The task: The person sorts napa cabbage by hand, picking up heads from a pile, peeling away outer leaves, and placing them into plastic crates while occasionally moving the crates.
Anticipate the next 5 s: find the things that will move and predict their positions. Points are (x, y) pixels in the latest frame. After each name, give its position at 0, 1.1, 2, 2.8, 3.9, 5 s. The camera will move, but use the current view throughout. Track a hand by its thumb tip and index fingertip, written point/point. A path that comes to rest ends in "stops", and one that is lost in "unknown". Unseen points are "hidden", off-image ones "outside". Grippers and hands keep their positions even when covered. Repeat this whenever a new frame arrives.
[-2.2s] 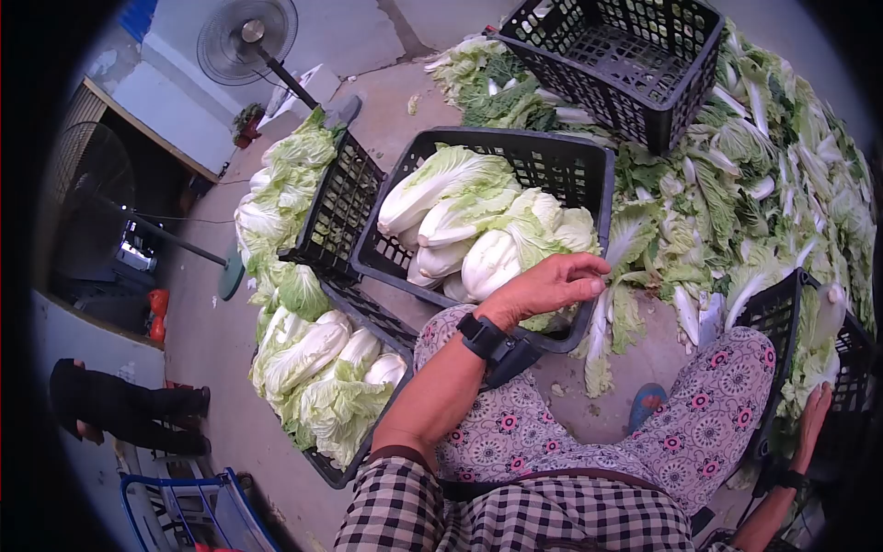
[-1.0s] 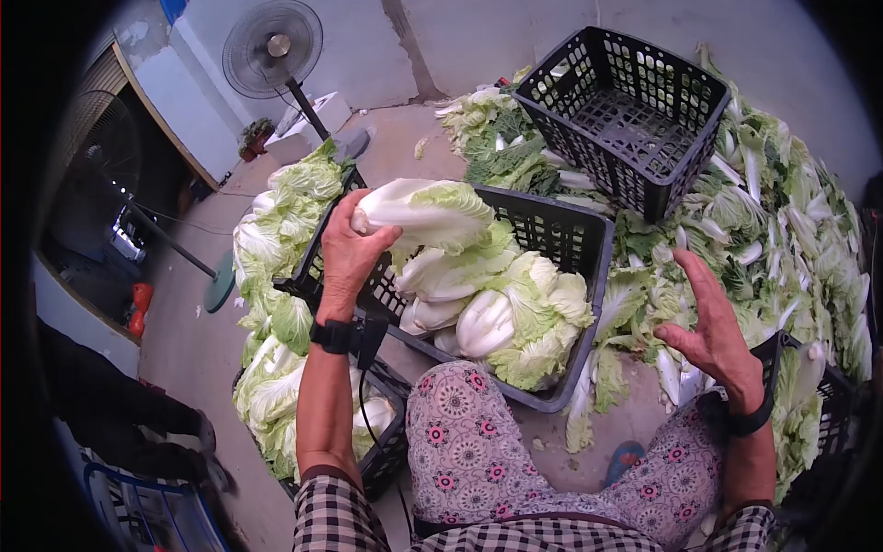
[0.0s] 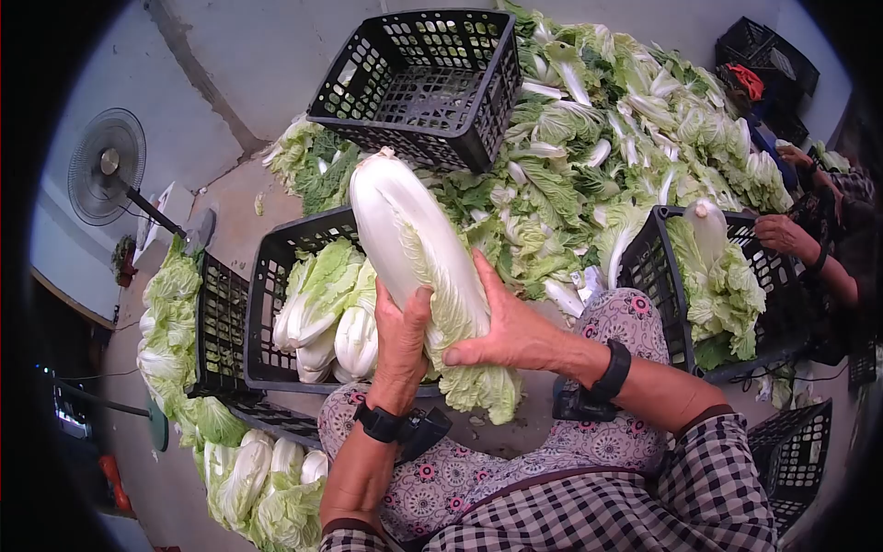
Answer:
napa cabbage head: (430, 276) (570, 245) (735, 270) (712, 287) (735, 327) (735, 327)
left hand: (429, 286)/(408, 254) (463, 336)/(465, 298) (492, 353)/(490, 324) (492, 356)/(493, 327) (480, 354)/(485, 328) (313, 330)/(285, 302)
right hand: (446, 362)/(468, 248) (589, 270)/(583, 222) (753, 279)/(730, 263) (738, 290)/(726, 274) (754, 289)/(757, 273) (456, 203)/(443, 178)

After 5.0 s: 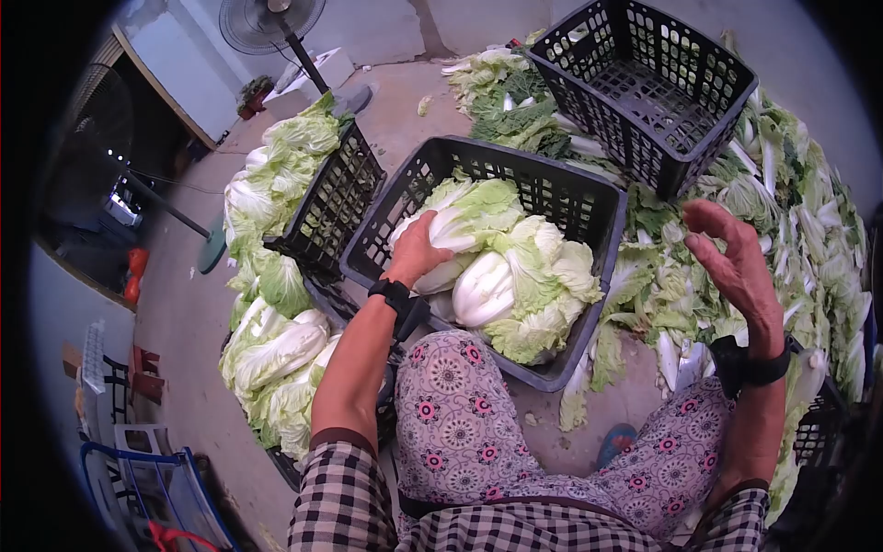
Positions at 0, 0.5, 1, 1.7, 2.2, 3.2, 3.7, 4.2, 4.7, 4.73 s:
napa cabbage head: (469, 218) (582, 258) (632, 279) (604, 255) (646, 256) (816, 442) (780, 445) (779, 444) hidden hidden
left hand: (448, 256)/(432, 212) (595, 283)/(589, 188) (628, 294)/(597, 227) (597, 270)/(578, 229) (551, 271)/(577, 250) (616, 314)/(612, 283) (617, 318)/(615, 293) (612, 318)/(612, 297) (478, 252)/(473, 237) (471, 257)/(466, 242)
right hand: (693, 238)/(688, 206) (600, 272)/(611, 217) (651, 277)/(641, 246) (604, 300)/(609, 265) (651, 293)/(652, 264) (838, 441)/(835, 421) (807, 443)/(807, 441) (805, 441)/(813, 441) (794, 314)/(800, 290) (788, 309)/(794, 283)

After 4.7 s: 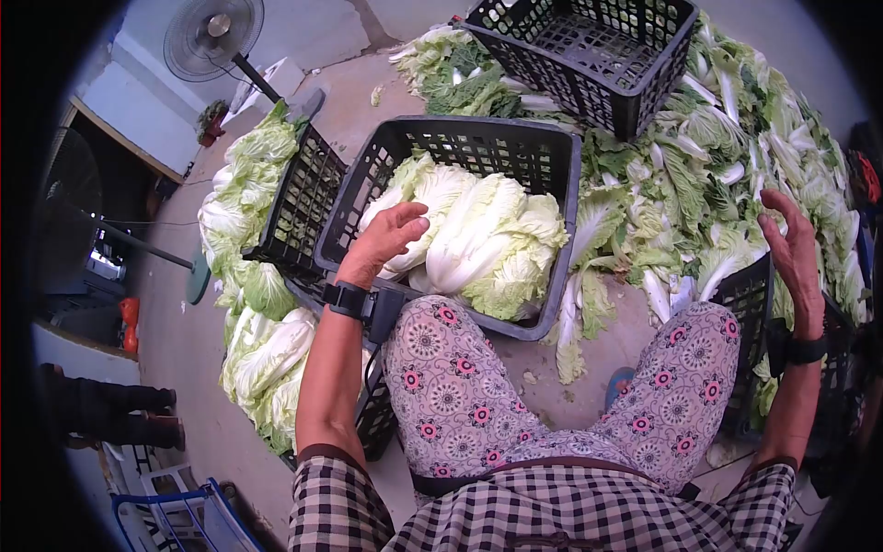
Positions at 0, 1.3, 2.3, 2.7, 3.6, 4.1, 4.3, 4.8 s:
napa cabbage head: (397, 186) (397, 186) (404, 187) (396, 179) (638, 179) (669, 226) (785, 245) (845, 370)
left hand: (429, 221)/(424, 210) (368, 204)/(360, 200) (387, 207)/(368, 203) (379, 201)/(361, 189) (619, 224)/(583, 151) (533, 179)/(548, 170) (519, 180)/(525, 172) (546, 208)/(546, 198)
right hand: (764, 219)/(766, 193) (611, 208)/(597, 187) (627, 213)/(615, 195) (625, 212)/(607, 191) (702, 158)/(647, 132) (707, 203)/(686, 158) (836, 235)/(823, 173) unknown

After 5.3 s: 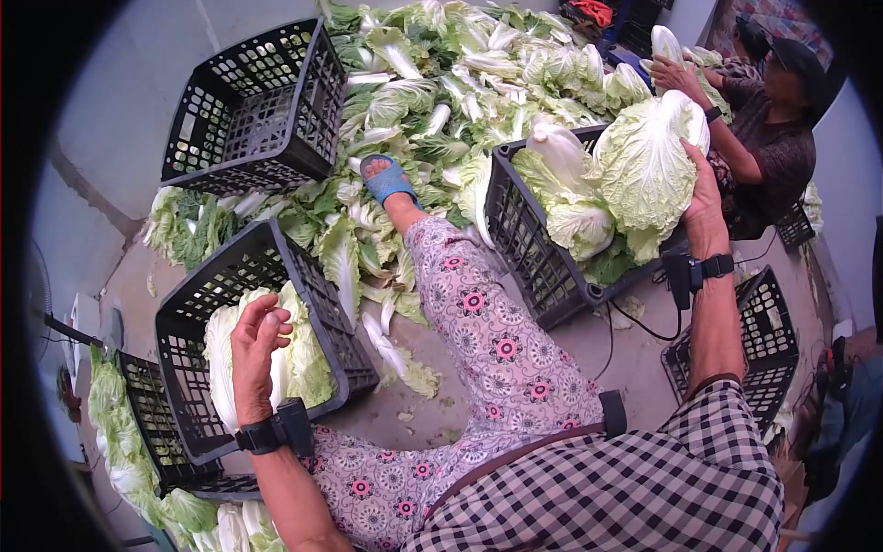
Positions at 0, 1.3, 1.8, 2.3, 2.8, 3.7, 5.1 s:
napa cabbage head: (651, 166) (599, 217) (643, 57) stops
large napa cabbage head: (297, 352) (297, 352) (297, 352) (297, 352) (288, 348) (251, 323) (267, 304)
left hand: (275, 313)/(276, 299) (291, 324)/(292, 310) (291, 320)/(292, 306) (243, 366)/(229, 349) (267, 388)/(248, 381) (204, 393)/(225, 377) (157, 399)/(210, 331)
right hand: (680, 141)/(659, 133) (620, 187)/(616, 209) (571, 151)/(573, 128) (378, 290)/(370, 257) (357, 309)/(347, 272) (461, 294)/(454, 284) (303, 304)/(264, 254)

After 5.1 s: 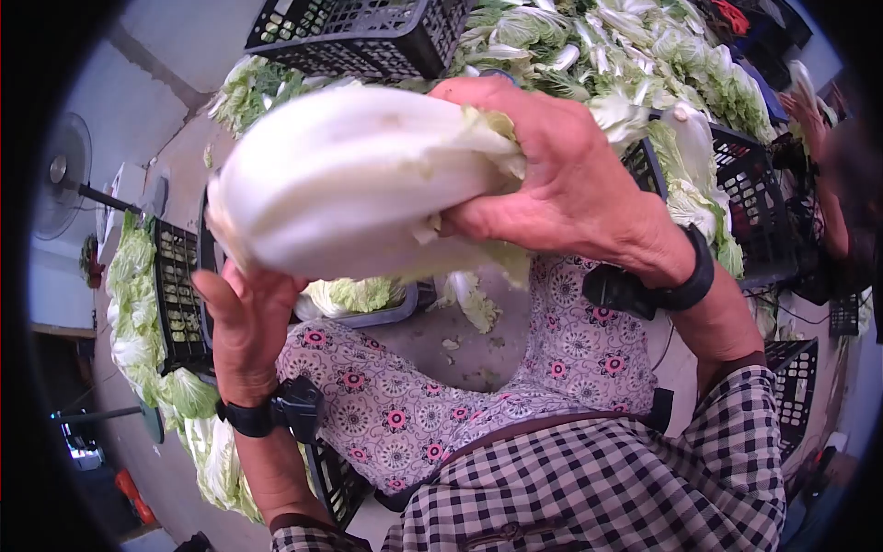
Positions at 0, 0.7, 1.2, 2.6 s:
large napa cabbage head: (366, 186) (417, 219) (677, 155) (728, 212)
left hand: (182, 285)/(279, 204) (334, 297)/(349, 271) (425, 284)/(431, 243) (416, 258)/(423, 238)
right hand: (456, 196)/(416, 113) (492, 261)/(464, 187) (736, 168)/(706, 141) (746, 202)/(743, 199)

